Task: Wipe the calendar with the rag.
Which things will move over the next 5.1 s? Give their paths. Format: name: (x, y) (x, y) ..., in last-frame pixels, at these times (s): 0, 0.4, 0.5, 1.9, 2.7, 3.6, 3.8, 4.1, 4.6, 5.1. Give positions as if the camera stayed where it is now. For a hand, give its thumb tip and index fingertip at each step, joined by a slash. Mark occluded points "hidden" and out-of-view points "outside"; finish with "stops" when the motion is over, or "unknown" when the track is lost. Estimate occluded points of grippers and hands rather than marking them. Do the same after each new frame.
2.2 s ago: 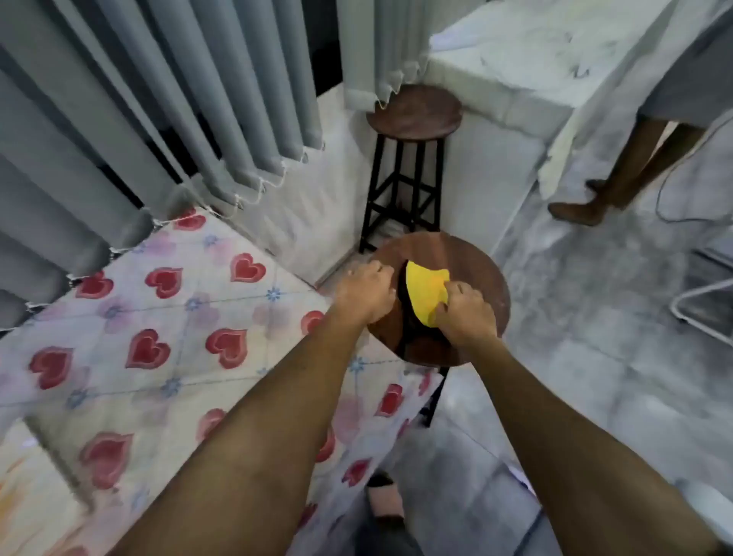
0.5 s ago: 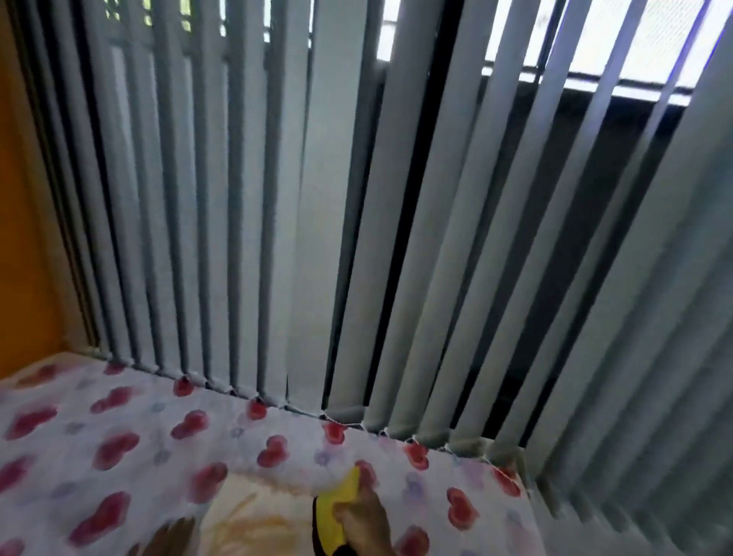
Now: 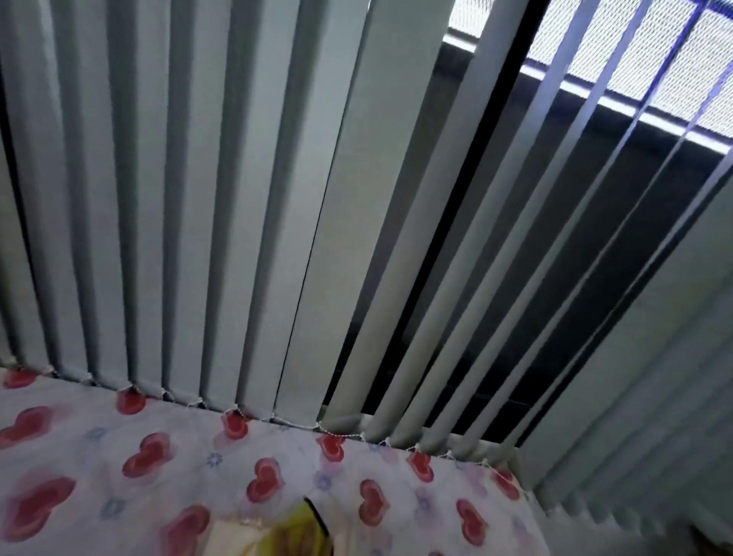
yellow rag with black trim: (298, 534) outside outside (263, 534) outside outside (232, 552) (302, 550) outside outside

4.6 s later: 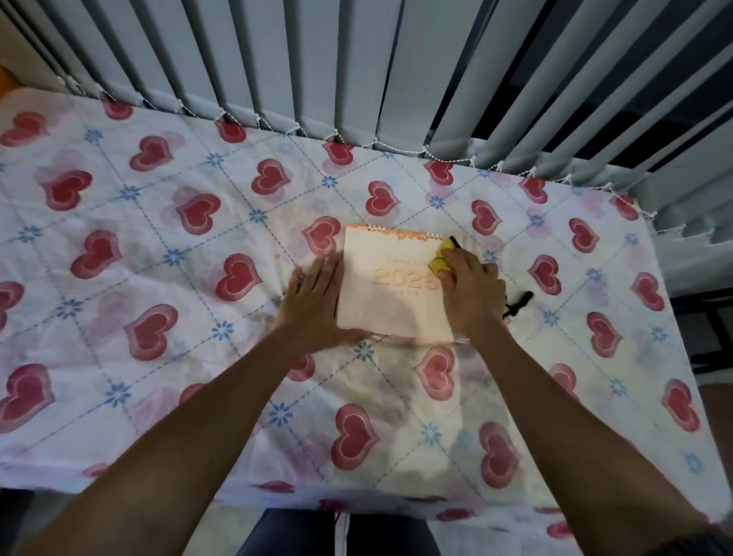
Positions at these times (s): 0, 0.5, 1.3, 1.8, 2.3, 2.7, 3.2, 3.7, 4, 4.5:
yellow rag with black trim: (444, 259) (440, 310) (455, 319) (358, 243) (353, 236) (418, 244) (366, 290) (389, 305) (426, 320) (469, 291)
left hand: (367, 331)/(335, 257) (367, 329)/(332, 259) (368, 332)/(335, 256) (359, 322)/(330, 276) (361, 323)/(328, 265) (357, 288)/(357, 259) (351, 274)/(356, 237) (352, 271)/(357, 236) (351, 273)/(358, 237) (425, 314)/(414, 275)
right hand: (443, 271)/(448, 251) (443, 331)/(442, 304) (459, 339)/(455, 314) (358, 257)/(359, 230) (354, 251)/(351, 230) (412, 260)/(417, 245) (367, 313)/(362, 294) (394, 338)/(379, 316) (428, 350)/(416, 329) (468, 302)/(458, 288)

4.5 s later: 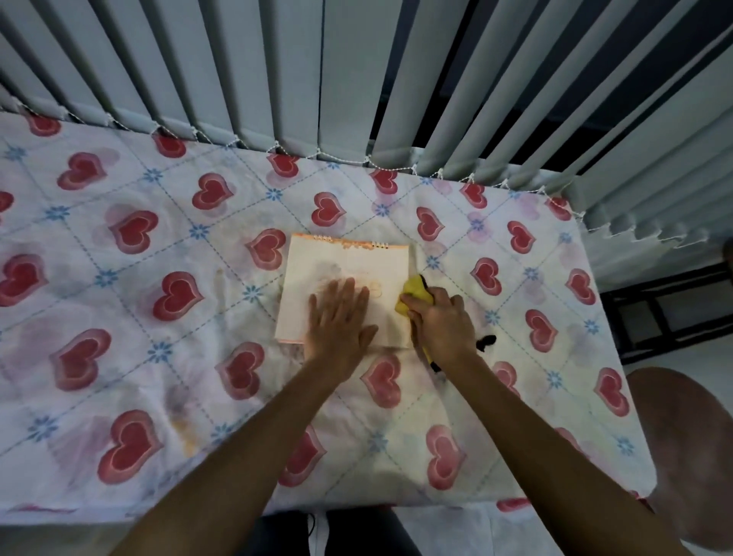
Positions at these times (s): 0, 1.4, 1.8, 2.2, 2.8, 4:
yellow rag with black trim: (415, 297) (320, 299) (293, 281) (343, 267) (341, 306) (347, 290)
left hand: (372, 322)/(360, 284) (298, 349)/(269, 315) (294, 352)/(273, 320) (295, 351)/(271, 317) (297, 350)/(273, 317) (294, 298)/(292, 267)
right hand: (413, 308)/(404, 295) (327, 309)/(309, 281) (295, 297)/(286, 259) (343, 280)/(347, 246) (344, 319)/(329, 287) (342, 306)/(344, 275)

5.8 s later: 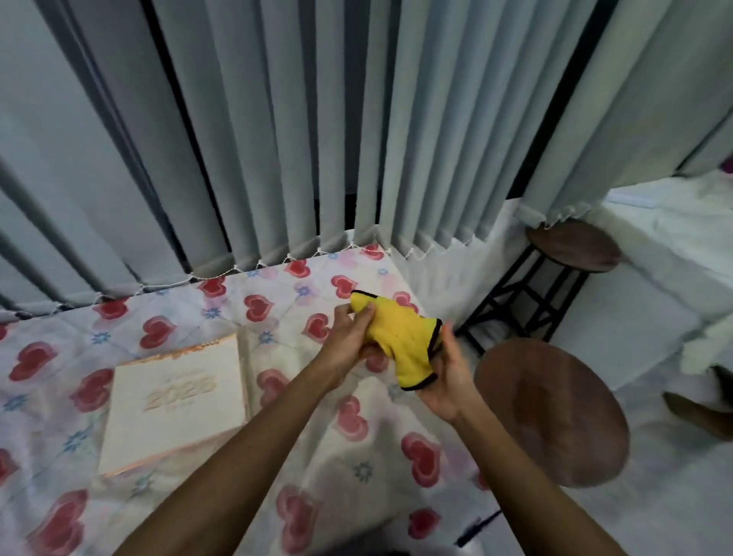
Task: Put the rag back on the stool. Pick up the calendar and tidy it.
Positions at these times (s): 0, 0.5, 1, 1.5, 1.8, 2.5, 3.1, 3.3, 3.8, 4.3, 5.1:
yellow rag with black trim: (400, 336) (530, 378) (538, 423) (537, 424) (538, 405) stops
cream 2026 desk calendar: (178, 401) (178, 401) (178, 401) (178, 401) (178, 401) (178, 401) (194, 396) (195, 396) (164, 333) (160, 346) (143, 310)
left hand: (374, 304)/(366, 307) (514, 346)/(509, 353) (544, 401)/(525, 385) (541, 417)/(536, 386) (473, 354)/(463, 325) (152, 383)/(129, 362) (115, 391)/(109, 394) (119, 384)/(118, 397) (64, 302)/(73, 320) (28, 328)/(83, 341) (16, 283)/(79, 288)
right hand: (436, 324)/(405, 320) (574, 361)/(568, 358) (578, 429)/(594, 426) (561, 428)/(571, 412) (509, 352)/(516, 331) (206, 351)/(220, 323) (227, 370)/(239, 375) (225, 366)/(239, 373) (208, 283)/(225, 301) (207, 301)/(207, 305) (181, 268)/(198, 262)

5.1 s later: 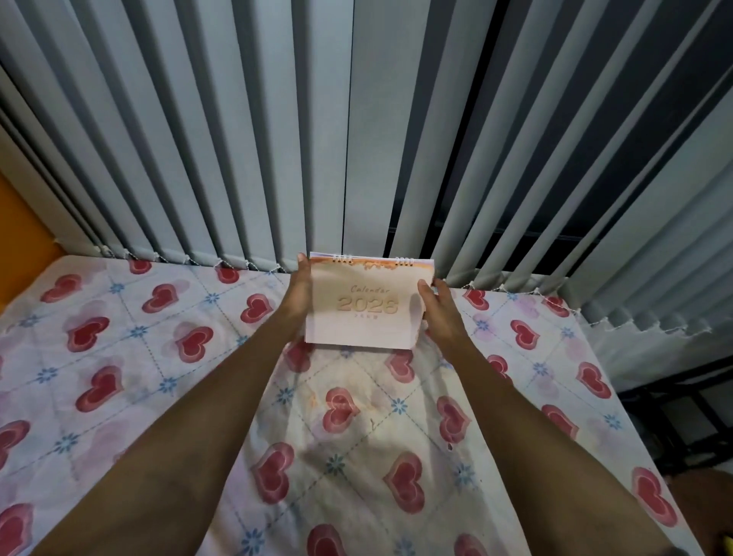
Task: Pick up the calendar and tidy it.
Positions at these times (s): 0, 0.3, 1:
cream 2026 desk calendar: (366, 304) (365, 284) (365, 281)
left hand: (301, 256)/(335, 271) (311, 242)/(334, 258) (321, 234)/(312, 245)
right hand: (421, 281)/(425, 276) (412, 262)/(415, 260) (408, 255)/(419, 260)

